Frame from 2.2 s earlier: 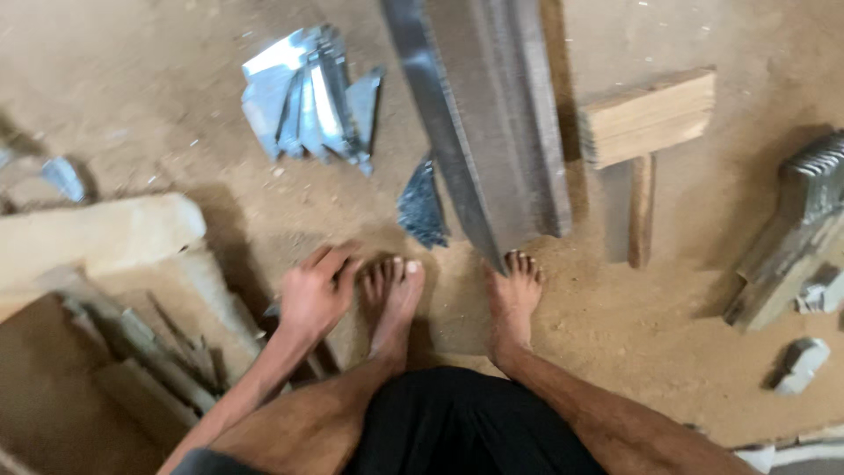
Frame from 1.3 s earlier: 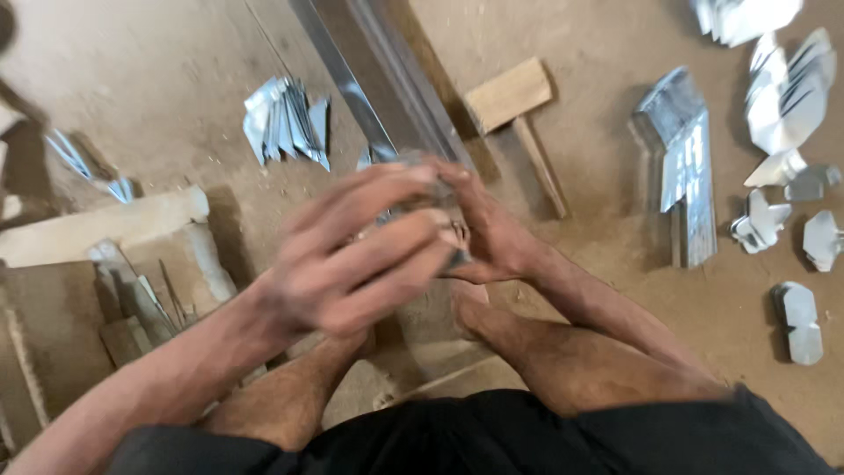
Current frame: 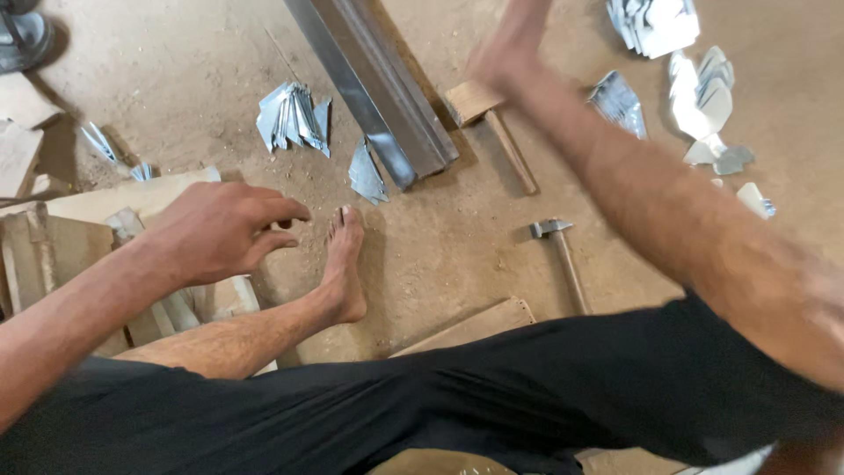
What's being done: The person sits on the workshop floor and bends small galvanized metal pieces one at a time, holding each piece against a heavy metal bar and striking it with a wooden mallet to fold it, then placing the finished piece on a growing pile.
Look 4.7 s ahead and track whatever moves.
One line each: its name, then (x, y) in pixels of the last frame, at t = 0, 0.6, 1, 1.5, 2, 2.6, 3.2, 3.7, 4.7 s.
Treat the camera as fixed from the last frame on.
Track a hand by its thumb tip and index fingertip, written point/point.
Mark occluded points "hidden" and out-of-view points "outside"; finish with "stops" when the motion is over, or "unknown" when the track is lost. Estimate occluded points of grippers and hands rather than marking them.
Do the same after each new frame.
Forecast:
wooden mallet: (475, 102) (475, 102) (475, 102) (475, 102) (474, 98) (463, 32) (480, 107) (462, 116) (417, 121)
triangular galvanized metal piece: hidden hidden hidden (267, 110) (260, 115) (321, 113) (376, 126) stops
left hand: (295, 244)/(304, 218) (267, 223)/(269, 199) (287, 151)/(286, 143) (274, 128)/(257, 105) (269, 131)/(243, 109) (318, 119)/(310, 108) (373, 132)/(373, 123) stops
right hand: (490, 139)/(511, 133) (602, 229)/(600, 229) (632, 191)/(634, 188) (471, 145)/(491, 119) (477, 134)/(488, 118) (387, 60)/(387, 62) (466, 179)/(476, 179) (456, 169)/(463, 175) (457, 176)/(470, 183)

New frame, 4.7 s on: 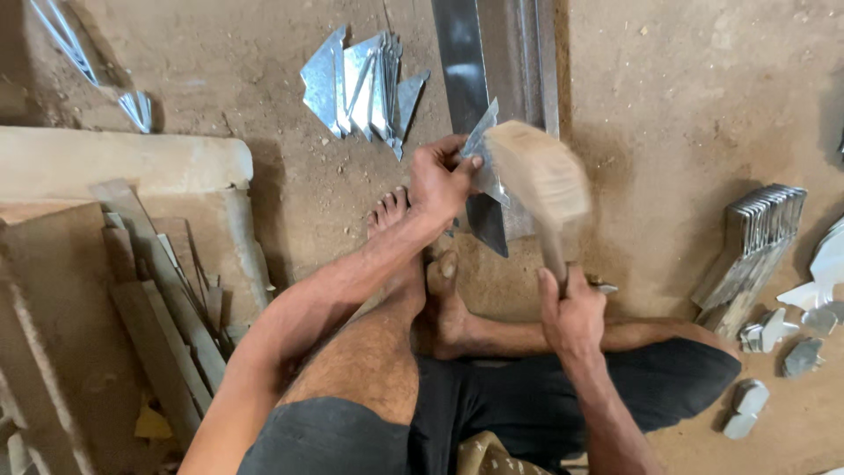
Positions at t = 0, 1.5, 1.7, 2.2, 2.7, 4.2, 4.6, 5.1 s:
wooden mallet: (538, 174) (614, 177) (592, 168) (616, 230) (654, 199) (609, 182) (601, 185) (676, 198)
triangular galvanized metal piece: (323, 79) (440, 134) (479, 147) (481, 146) (484, 149) hidden hidden hidden
triangular galvanized metal piece: hidden (329, 80) (329, 80) (329, 80) (329, 80) (320, 80) (430, 124) (480, 148)
left hand: (478, 160)/(478, 143) (429, 141)/(425, 120) (475, 153)/(476, 132) (476, 154)/(473, 131) (476, 156)/(474, 131) (313, 75)/(288, 51) (418, 129)/(404, 101) (477, 156)/(473, 133)
right hand: (557, 283)/(566, 290) (571, 284)/(558, 298) (561, 270)/(551, 291) (577, 293)/(574, 289) (574, 287)/(573, 292) (569, 283)/(557, 304) (565, 286)/(553, 306) (596, 302)/(578, 314)

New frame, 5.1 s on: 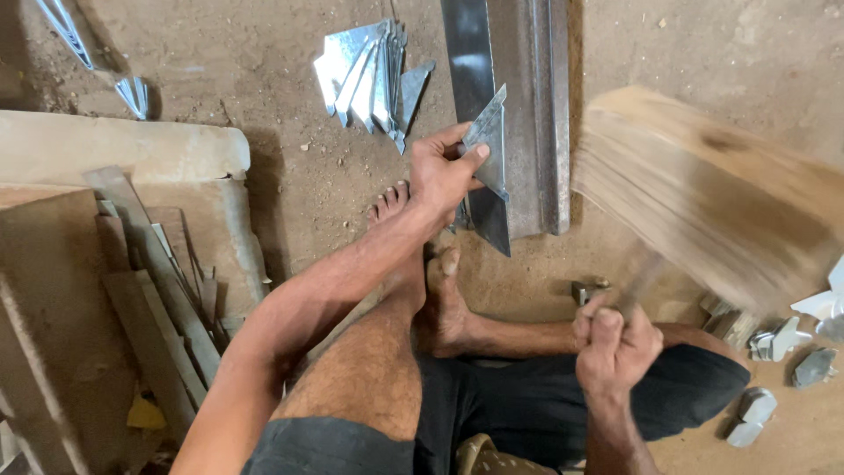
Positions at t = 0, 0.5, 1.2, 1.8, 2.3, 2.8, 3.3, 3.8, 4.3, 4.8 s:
wooden mallet: (699, 198) (644, 191) (719, 223) (650, 151) (626, 178) (620, 188) (615, 160) (694, 217) (619, 226) (723, 210)
triangular galvanized metal piece: (339, 61) (339, 61) (339, 61) (339, 61) (346, 63) (359, 46) (487, 142) stops
left hand: (486, 150)/(482, 126) (485, 152)/(479, 131) (488, 152)/(486, 131) (489, 163)/(486, 144) (347, 91)/(331, 38) (363, 58)/(351, 37) (482, 157)/(480, 133) (484, 158)/(480, 136) stops
right hand: (609, 306)/(589, 317) (575, 288)/(575, 289) (588, 281)/(581, 279) (596, 267)/(586, 285) (580, 282)/(565, 304) (576, 288)/(563, 308) (586, 284)/(570, 301) (584, 296)/(581, 298) (577, 287)/(580, 287) (591, 276)/(581, 289)

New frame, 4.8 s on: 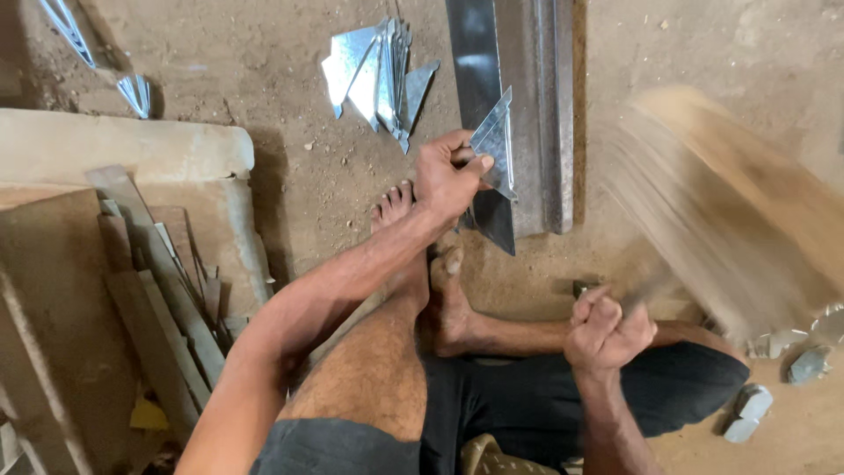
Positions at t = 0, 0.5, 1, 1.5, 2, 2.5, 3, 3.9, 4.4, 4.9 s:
wooden mallet: (725, 211) (602, 151) (625, 180) (600, 174) (593, 163) (694, 275) (675, 153) (611, 175) (619, 169) (715, 220)
triangular galvanized metal piece: (346, 62) (346, 62) (350, 65) (489, 145) (492, 143) (491, 142) (495, 144) hidden hidden hidden
triangular galvanized metal piece: hidden hidden hidden (356, 71) (356, 71) (356, 71) (356, 71) (345, 76) (454, 119) (491, 136)
left hand: (489, 158)/(488, 140) (492, 166)/(490, 149) (336, 76)/(320, 22) (486, 155)/(486, 127) (487, 153)/(481, 125) (488, 156)/(481, 128) (489, 155)/(487, 130) (354, 89)/(329, 52) (441, 130)/(431, 78) (485, 149)/(484, 124)
right hand: (595, 276)/(584, 289) (574, 267)/(577, 283) (579, 282)/(566, 303) (574, 276)/(563, 296) (579, 278)/(576, 292) (580, 275)/(581, 283) (584, 267)/(581, 276) (576, 276)/(565, 302) (578, 277)/(564, 298) (610, 298)/(582, 309)

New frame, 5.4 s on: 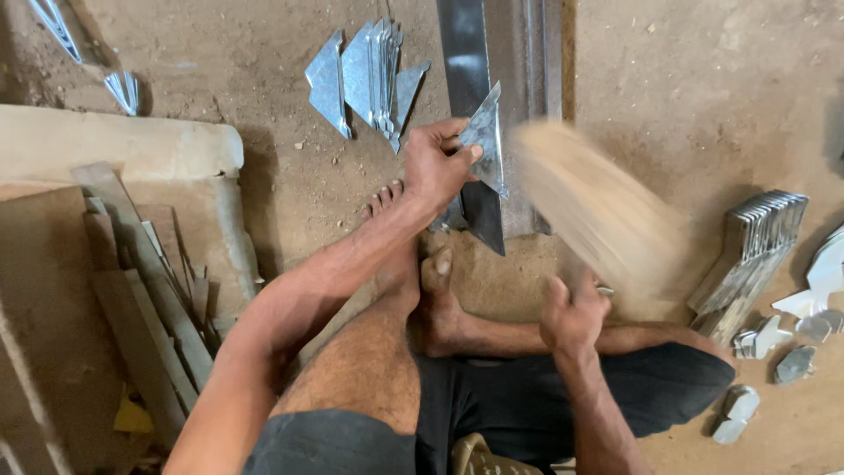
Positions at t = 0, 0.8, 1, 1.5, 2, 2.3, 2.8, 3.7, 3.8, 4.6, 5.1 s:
wooden mallet: (600, 211) (737, 201) (627, 143) (604, 167) (605, 171) (594, 142) (644, 176) (618, 137) (733, 204) (632, 152) (613, 159)
triangular galvanized metal piece: (327, 82) (327, 82) (327, 82) (326, 80) (406, 115) (483, 135) (484, 135) (489, 137) (488, 136) hidden hidden
triangular galvanized metal piece: hidden hidden hidden hidden (317, 83) (317, 83) (317, 83) (317, 83) (317, 83) (321, 66) (260, 66)
left hand: (478, 149)/(479, 123) (482, 147)/(483, 123) (481, 155)/(483, 132) (336, 99)/(300, 60) (399, 119)/(398, 94) (481, 141)/(481, 122) (478, 142)/(480, 121) (482, 143)/(483, 125) (484, 141)/(486, 123) (361, 107)/(327, 68) (295, 86)/(259, 56)
right hand: (574, 281)/(579, 280) (586, 266)/(571, 279) (580, 259)/(573, 274) (567, 271)/(552, 294) (567, 272)/(553, 297) (569, 259)/(558, 281) (571, 275)/(568, 280) (571, 264)/(565, 275) (580, 268)/(571, 274) (581, 263)/(562, 285) (571, 266)/(556, 292)

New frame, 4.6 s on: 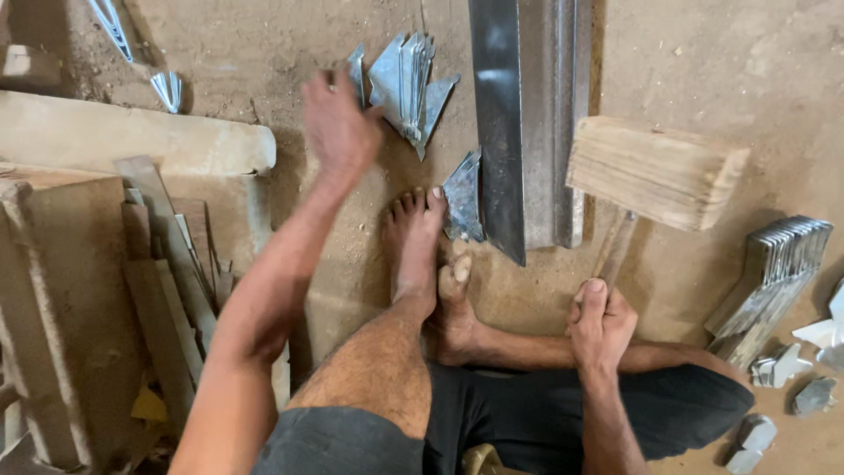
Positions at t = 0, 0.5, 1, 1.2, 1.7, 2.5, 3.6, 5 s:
wooden mallet: (654, 173) (635, 179) (618, 169) (631, 169) (722, 262) (609, 166) (640, 180) (617, 140)
triangular galvanized metal piece: (356, 77) (298, 74) (500, 150) (509, 151) (511, 151) (513, 152) hidden hidden
triangular galvanized metal piece: hidden (350, 84) (350, 84) (350, 84) (350, 84) (350, 84) (358, 102) (509, 145)
left hand: (388, 116)/(360, 79) (327, 93)/(295, 64) (489, 155)/(489, 137) (499, 159)/(501, 145) (499, 159)/(502, 141) (503, 160)/(504, 145) (331, 97)/(345, 65) (497, 155)/(500, 134)
right hand: (598, 280)/(578, 301) (589, 282)/(572, 308) (583, 277)/(571, 299) (594, 286)/(580, 307) (592, 305)/(584, 304) (584, 284)/(580, 296) (593, 284)/(573, 303) (577, 256)/(570, 271)

